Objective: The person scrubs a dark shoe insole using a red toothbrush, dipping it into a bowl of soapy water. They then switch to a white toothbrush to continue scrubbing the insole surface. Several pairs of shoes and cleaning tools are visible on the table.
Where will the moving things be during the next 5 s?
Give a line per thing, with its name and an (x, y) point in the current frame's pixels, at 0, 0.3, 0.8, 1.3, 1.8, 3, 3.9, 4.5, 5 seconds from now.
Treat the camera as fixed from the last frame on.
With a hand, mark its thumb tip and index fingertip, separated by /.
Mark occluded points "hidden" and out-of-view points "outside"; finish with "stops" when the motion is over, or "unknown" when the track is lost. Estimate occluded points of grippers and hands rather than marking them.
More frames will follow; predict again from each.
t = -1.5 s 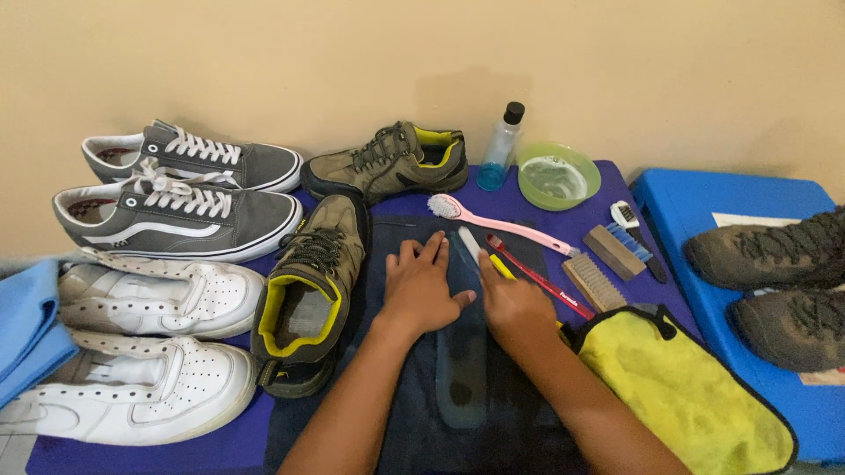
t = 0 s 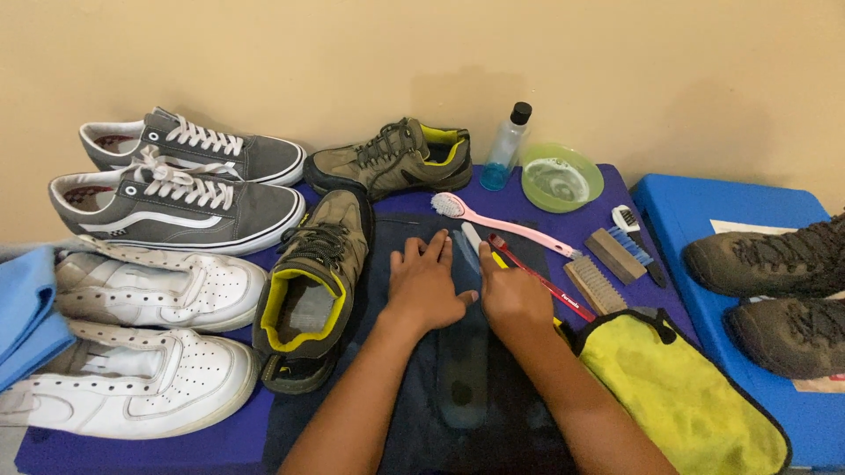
white toothbrush: (482, 255) (488, 271) (481, 259) (478, 278) (482, 309) (478, 294) (473, 267) (483, 296) (470, 266)
left hand: (475, 295)/(447, 246) (476, 294)/(447, 244) (472, 298)/(447, 245) (474, 295)/(447, 244) (475, 313)/(444, 241) (463, 326)/(444, 249) stops
right hand: (485, 274)/(483, 250) (493, 299)/(490, 268) (470, 295)/(481, 251) (484, 311)/(481, 279) (495, 349)/(479, 305) (475, 328)/(479, 291) (476, 304)/(473, 261) (493, 336)/(482, 292) (470, 306)/(470, 257)

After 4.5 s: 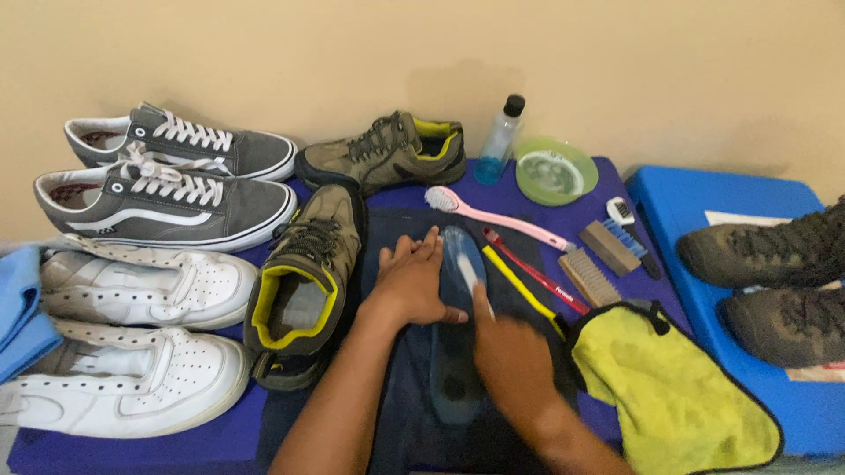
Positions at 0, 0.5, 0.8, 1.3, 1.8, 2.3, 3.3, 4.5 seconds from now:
white toothbrush: (478, 290) (465, 261) (474, 278) (470, 249) (519, 222) (523, 225) (518, 225) (521, 244)
dark blue shoe insole: (454, 331) (454, 331) (454, 331) (454, 331) (454, 331) (454, 331) (454, 331) (454, 309)
left hand: (463, 323)/(437, 238) (458, 327)/(440, 240) (465, 323)/(437, 239) (463, 320)/(438, 243) (444, 255)/(446, 239) (423, 257)/(442, 253) (409, 240)/(408, 220) (439, 247)/(436, 222)
right hand: (488, 330)/(476, 287) (465, 301)/(465, 252) (468, 317)/(472, 272) (474, 277)/(470, 239) (528, 246)/(523, 214) (532, 244)/(525, 216) (529, 244)/(522, 221) (517, 284)/(537, 267)

